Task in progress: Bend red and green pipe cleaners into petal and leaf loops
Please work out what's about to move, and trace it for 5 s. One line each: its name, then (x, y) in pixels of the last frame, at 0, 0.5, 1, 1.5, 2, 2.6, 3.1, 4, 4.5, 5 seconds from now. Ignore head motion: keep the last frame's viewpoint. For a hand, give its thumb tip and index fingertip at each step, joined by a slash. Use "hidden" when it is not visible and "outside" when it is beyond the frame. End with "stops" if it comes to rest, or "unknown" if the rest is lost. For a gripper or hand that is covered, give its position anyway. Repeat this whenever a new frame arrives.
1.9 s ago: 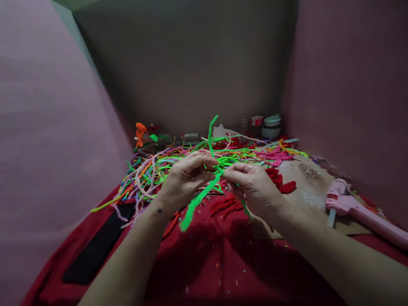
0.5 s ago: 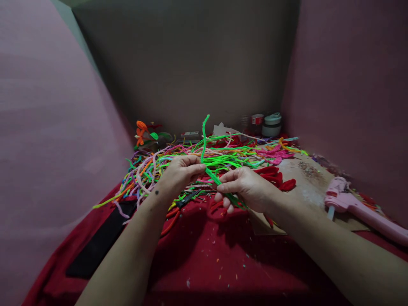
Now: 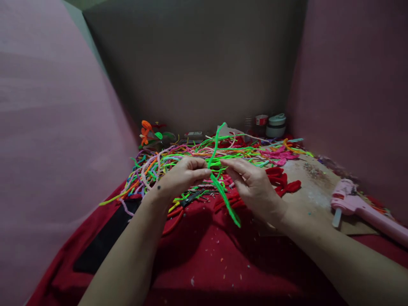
green pipe cleaner leaf: (214, 177) (224, 191) (228, 188) (226, 183) (231, 187) (222, 184) (224, 181) (216, 168) (211, 166) (213, 169)
left hand: (213, 173)/(204, 180) (221, 175)/(217, 181) (222, 170)/(220, 176) (223, 169)/(221, 174) (222, 167)/(222, 170) (215, 161)/(210, 169) (226, 169)/(216, 178) (228, 172)/(220, 183) (223, 167)/(218, 177) (213, 160)/(203, 166)
right hand: (228, 173)/(216, 163) (224, 179)/(221, 186) (221, 178)/(222, 185) (223, 176)/(222, 182) (222, 179)/(227, 190) (218, 187)/(218, 194) (221, 183)/(221, 190) stops

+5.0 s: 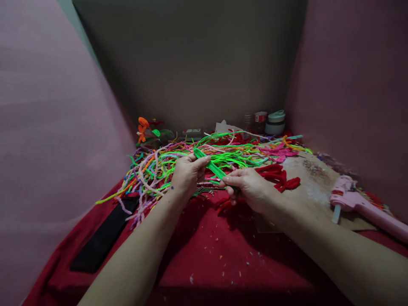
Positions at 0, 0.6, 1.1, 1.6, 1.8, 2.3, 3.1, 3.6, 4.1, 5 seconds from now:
green pipe cleaner leaf: (212, 167) (215, 167) (223, 179) (223, 172) (222, 170) (222, 173) (231, 171) (225, 173) (224, 174) (210, 158)
left hand: (212, 157)/(201, 164) (208, 156)/(203, 149) (227, 183)/(230, 185) (218, 172)/(221, 177) (215, 169)/(218, 172) (216, 172)/(220, 176) (225, 174)/(227, 177) (221, 173)/(224, 175) (218, 179)/(221, 182) (227, 165)/(223, 176)
right hand: (222, 180)/(222, 186) (223, 179)/(224, 184) (226, 184)/(230, 190) (230, 158)/(231, 172) (228, 167)/(231, 172) (228, 176)/(226, 183) (230, 170)/(231, 170) (229, 175)/(226, 182) (229, 174)/(226, 178) (230, 169)/(228, 178)

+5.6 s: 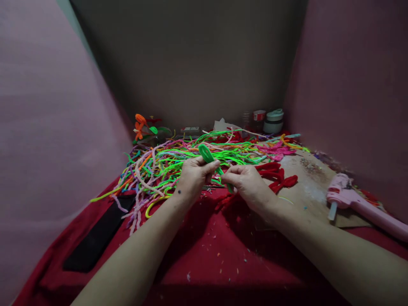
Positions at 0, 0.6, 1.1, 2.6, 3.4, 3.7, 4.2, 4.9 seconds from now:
green pipe cleaner leaf: (212, 163) (213, 165) (212, 166) (214, 166) (214, 164) (215, 168) (213, 169) (215, 153)
left hand: (223, 163)/(217, 170) (214, 157)/(207, 164) (208, 154)/(203, 158) (220, 164)/(216, 166) (228, 170)/(220, 177) (217, 162)/(206, 168) (209, 156)/(203, 161) (224, 169)/(219, 174)

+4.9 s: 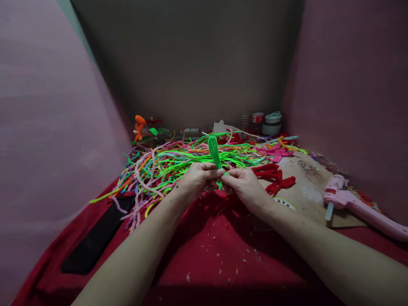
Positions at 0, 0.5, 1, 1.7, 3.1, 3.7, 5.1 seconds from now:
green pipe cleaner leaf: (215, 155) (230, 160) (249, 177) stops
pair of long green pipe cleaners: (220, 134) (220, 134) (220, 134) (220, 134) (204, 126) (209, 134) (198, 139)
left hand: (223, 170)/(218, 175) (228, 178)/(224, 180) (233, 169)/(234, 168) (198, 147)/(199, 148) (198, 163)/(203, 159) (196, 165)/(201, 157) (198, 167)/(200, 159)
right hand: (220, 177)/(223, 189) (207, 211)/(218, 222) (206, 213)/(215, 222) (201, 188)/(206, 198) (205, 126)/(208, 129) (210, 137)/(214, 142) (201, 140)/(202, 141)

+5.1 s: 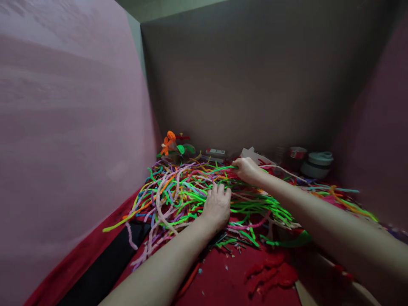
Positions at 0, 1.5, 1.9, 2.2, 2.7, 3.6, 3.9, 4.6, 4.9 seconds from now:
pair of long green pipe cleaners: (229, 167) (218, 153) (218, 159) (214, 154) (237, 149) (237, 191) (240, 190) (244, 173) (247, 143)
left hand: (226, 202)/(228, 191) (232, 206)/(229, 193) (235, 208)/(229, 200) (233, 203)/(233, 191) (194, 179)/(201, 177) (213, 195)/(215, 196) (215, 197)/(218, 196) stops
right hand: (233, 169)/(232, 170) (220, 160)/(220, 160) (217, 165)/(218, 164) (214, 159)/(215, 163) (233, 152)/(237, 156) (239, 201)/(237, 201) (243, 201)/(241, 205) (239, 180)/(241, 186) (246, 146)/(243, 159)

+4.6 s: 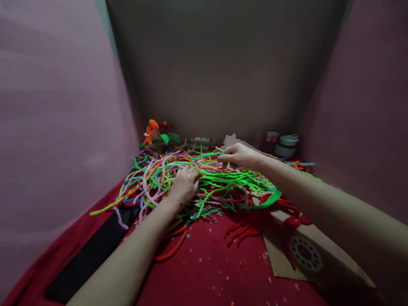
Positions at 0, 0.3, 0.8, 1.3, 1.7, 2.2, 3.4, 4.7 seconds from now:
pair of long green pipe cleaners: (222, 154) (223, 125) (234, 137) (233, 145) (238, 162) (268, 172) (394, 46) (250, 200)
left hand: (201, 177)/(203, 178) (200, 176)/(201, 175) (209, 186)/(213, 172) (208, 187)/(211, 181) (209, 185)/(212, 179) (237, 186)/(239, 181) (242, 180)/(243, 171) (258, 196)/(246, 201)
right hand: (218, 160)/(221, 166) (222, 129)/(220, 141) (228, 144)/(229, 148) (232, 148)/(233, 150) (242, 167)/(245, 172) (277, 184)/(273, 186) (388, 55)/(380, 59) (242, 208)/(242, 218)

